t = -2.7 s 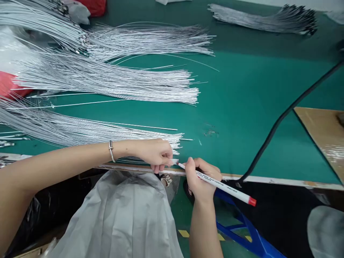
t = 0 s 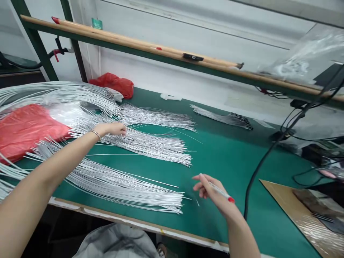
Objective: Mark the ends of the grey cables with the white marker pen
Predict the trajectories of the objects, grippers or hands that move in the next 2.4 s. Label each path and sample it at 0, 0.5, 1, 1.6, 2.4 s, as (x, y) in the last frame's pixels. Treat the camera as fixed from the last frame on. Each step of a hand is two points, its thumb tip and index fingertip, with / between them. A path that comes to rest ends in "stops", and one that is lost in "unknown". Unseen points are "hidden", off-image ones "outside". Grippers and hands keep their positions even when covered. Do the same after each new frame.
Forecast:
white marker pen with red end: (219, 191) (250, 225) (234, 224) (232, 230) (237, 232)
left hand: (126, 133)/(122, 136) (122, 133)/(120, 136) (122, 138)/(124, 134) (131, 149)/(129, 150) (126, 140)/(122, 141)
right hand: (197, 172)/(194, 178) (218, 191)/(210, 193) (213, 196)/(207, 197) (211, 200)/(208, 198) (216, 200)/(211, 199)

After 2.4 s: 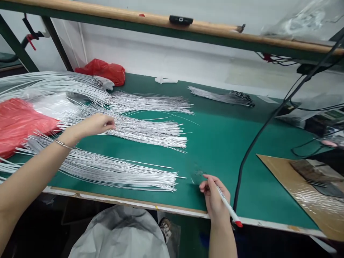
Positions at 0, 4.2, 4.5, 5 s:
white marker pen with red end: (226, 204) hidden hidden (191, 209)
small bunch of grey cables: hidden hidden (150, 171) (162, 179)

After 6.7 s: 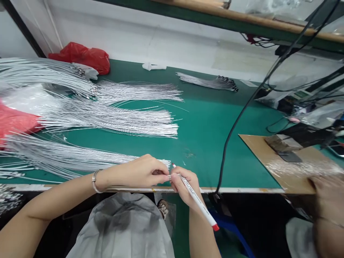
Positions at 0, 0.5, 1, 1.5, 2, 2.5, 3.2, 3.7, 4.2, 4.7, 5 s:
white marker pen with red end: (196, 198) (198, 198) (200, 197) (202, 197) (195, 202) (200, 201) (206, 200) (205, 201) (205, 202) (209, 201) (220, 201)
small bunch of grey cables: (166, 176) (168, 174) (171, 171) (169, 166) (174, 167) (178, 177) (172, 181) stops

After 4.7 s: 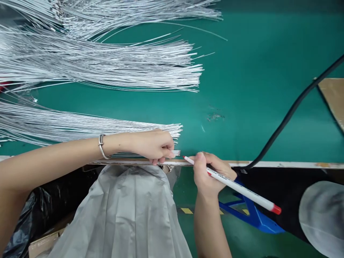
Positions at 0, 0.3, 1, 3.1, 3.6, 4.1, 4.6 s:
white marker pen with red end: (232, 184) (255, 189) (192, 198) hidden (257, 12) (296, 149) (293, 184)
small bunch of grey cables: (175, 153) (176, 155) (271, 128) hidden (65, 19) hidden hidden
right hand: (196, 154)/(191, 165) (257, 160)/(228, 151) (160, 141)/(158, 135) unknown

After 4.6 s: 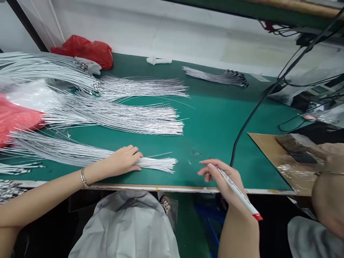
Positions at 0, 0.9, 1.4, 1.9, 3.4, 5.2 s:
white marker pen with red end: (238, 191) (209, 184) (194, 185) (196, 186) (199, 183) (196, 173)
small bunch of grey cables: hidden (149, 156) (165, 167) (171, 165) (174, 164) (179, 162)
left hand: (140, 170)/(139, 160) (147, 157)/(143, 165) (168, 172)/(161, 175) (175, 169)/(165, 179) (179, 168)/(177, 174) unknown
right hand: (207, 163)/(200, 164) (186, 163)/(183, 161) (172, 156)/(176, 173) (178, 161)/(173, 163) (175, 159)/(179, 170) (183, 155)/(182, 164)

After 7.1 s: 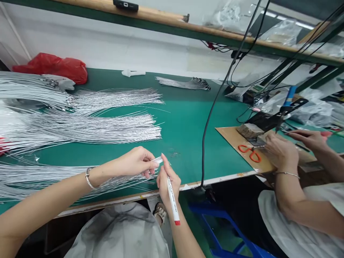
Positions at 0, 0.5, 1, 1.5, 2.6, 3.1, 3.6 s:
white marker pen with red end: (173, 199) (168, 198) (185, 189) (179, 197) (192, 203) (192, 185) (182, 207)
small bunch of grey cables: (156, 162) (155, 164) (157, 173) (157, 162) (163, 167) stops
left hand: (161, 165)/(153, 174) (163, 167)/(154, 176) (162, 180)/(156, 184) (160, 167)/(154, 176) (169, 172)/(161, 180) (168, 174)/(163, 182) (167, 173)/(160, 181)
right hand: (162, 167)/(159, 154) (164, 169)/(160, 157) (160, 166)/(166, 179) (168, 164)/(161, 155) (176, 169)/(168, 157) (166, 165)/(164, 167) (168, 173)/(162, 161)

